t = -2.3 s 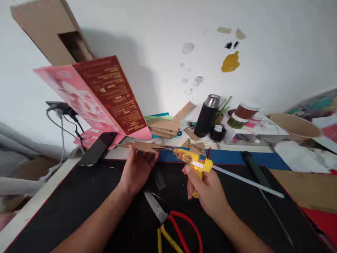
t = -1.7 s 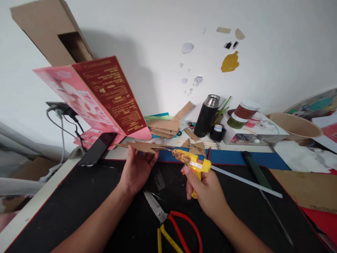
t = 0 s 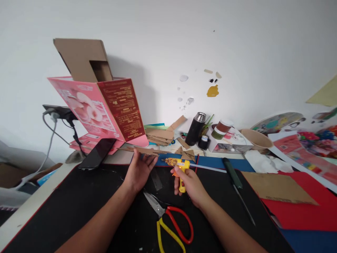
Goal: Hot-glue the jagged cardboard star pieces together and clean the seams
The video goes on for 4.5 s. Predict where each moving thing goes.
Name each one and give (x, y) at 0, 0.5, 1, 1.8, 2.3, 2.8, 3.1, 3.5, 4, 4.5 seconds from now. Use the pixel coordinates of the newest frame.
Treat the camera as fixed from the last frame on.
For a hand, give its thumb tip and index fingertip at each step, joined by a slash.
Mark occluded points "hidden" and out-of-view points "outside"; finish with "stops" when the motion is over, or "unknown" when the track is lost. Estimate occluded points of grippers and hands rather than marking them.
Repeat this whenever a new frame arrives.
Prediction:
yellow hot glue gun: (180, 166) (177, 171) (182, 173) (196, 182) stops
jagged cardboard star: (145, 151) (144, 151) (147, 152) (159, 157) (168, 169) (184, 156) (187, 155) stops
left hand: (138, 147)/(145, 148) (137, 147)/(145, 150) (139, 147)/(148, 150) (148, 153)/(164, 156) (159, 155)/(174, 164) (167, 165)/(166, 168) (172, 164)/(171, 174) (177, 169)/(171, 177) (175, 171)/(169, 176) (174, 175)/(173, 177)
right hand: (175, 165)/(170, 173) (171, 175)/(175, 183) (185, 173)/(189, 185) (184, 154)/(177, 165) (182, 160)/(183, 173) (196, 150)/(198, 163) (199, 148)/(200, 162) stops

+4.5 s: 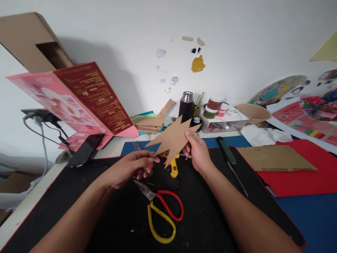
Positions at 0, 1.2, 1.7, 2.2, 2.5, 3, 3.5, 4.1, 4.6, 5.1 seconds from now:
jagged cardboard star: (173, 138) (179, 134) (179, 134) (179, 135) (178, 135) (177, 136) (177, 135) stops
left hand: (157, 160)/(159, 163) (156, 153)/(157, 145) (158, 154)/(160, 145) (160, 154)/(152, 162) (156, 150)/(156, 146) (159, 154)/(161, 147) (158, 153)/(159, 149) (156, 149)/(157, 153) (156, 151)/(157, 163) (158, 152)/(160, 159)

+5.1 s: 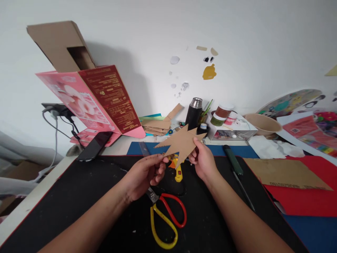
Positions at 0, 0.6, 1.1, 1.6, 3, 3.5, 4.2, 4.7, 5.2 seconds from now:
left hand: (166, 155)/(167, 162) (167, 156)/(166, 163) (170, 157)/(162, 163) (154, 144)/(146, 158) (160, 159)/(159, 162) (146, 144)/(140, 160) (148, 142)/(145, 155) (166, 163)/(158, 174) (159, 146)/(164, 156)

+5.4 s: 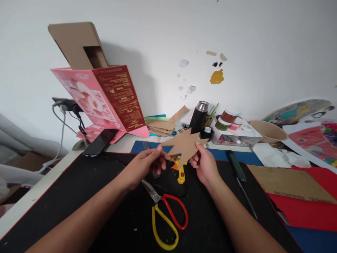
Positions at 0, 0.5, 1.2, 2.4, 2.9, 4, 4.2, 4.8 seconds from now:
jagged cardboard star: (185, 143) (184, 144) (184, 144) (186, 143) (184, 144) (185, 144) (185, 144) (180, 148)
left hand: (167, 147)/(169, 160) (170, 152)/(166, 164) (170, 156)/(166, 164) (168, 149)/(166, 163) (171, 155)/(165, 165) (171, 154)/(169, 162) (170, 154)/(169, 162) (164, 153)/(160, 133)

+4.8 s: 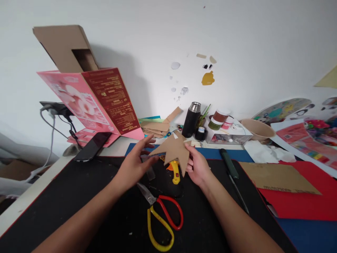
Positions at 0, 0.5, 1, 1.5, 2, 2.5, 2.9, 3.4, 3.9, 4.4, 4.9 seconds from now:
jagged cardboard star: (174, 149) (166, 165) (147, 143) (152, 146) (148, 144) (144, 143) (144, 143) (146, 146) (146, 145) (143, 144) (148, 145)
left hand: (158, 155)/(154, 135) (161, 169)/(167, 162) (145, 145)/(144, 148) (147, 149)/(153, 147) (146, 150)/(155, 145) (145, 153)/(155, 145) (146, 152)/(155, 146) (148, 147)/(152, 143) (147, 147)/(152, 143) (146, 146)/(150, 142) (147, 147)/(153, 143)
right hand: (183, 142)/(189, 155) (176, 147)/(178, 159) (174, 149)/(174, 160) (176, 148)/(176, 159) (177, 146)/(175, 158) (177, 146)/(174, 159) (174, 149)/(173, 160) (175, 149)/(174, 159) (175, 148)/(175, 159) (169, 165)/(179, 171) (174, 167)/(178, 170)

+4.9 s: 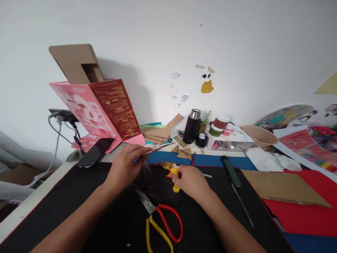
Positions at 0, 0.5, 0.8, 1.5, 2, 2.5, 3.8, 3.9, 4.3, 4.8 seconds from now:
yellow hot glue gun: (173, 169) (170, 169) (169, 168) (172, 159) (178, 149) (171, 154) (190, 147) (185, 150) (184, 159) (185, 156)
jagged cardboard star: (148, 150) (147, 149) (146, 149) (153, 156) (168, 174) (168, 189) (150, 151) (150, 153) (148, 155) (144, 147)
left hand: (148, 153)/(153, 149) (146, 152)/(152, 149) (146, 152)/(151, 149) (148, 160)/(157, 154) (164, 175)/(168, 176) (161, 188)/(173, 187) (149, 155)/(151, 154) (149, 156)/(152, 155) (149, 158)/(155, 154) (142, 149)/(147, 145)
right hand: (174, 173)/(179, 176) (171, 174)/(175, 176) (170, 173)/(175, 176) (171, 159)/(176, 162) (181, 151)/(183, 153) (175, 158)/(176, 158) (192, 147)/(180, 152) (190, 150)/(176, 156) (188, 158)/(168, 169) (179, 158)/(171, 161)

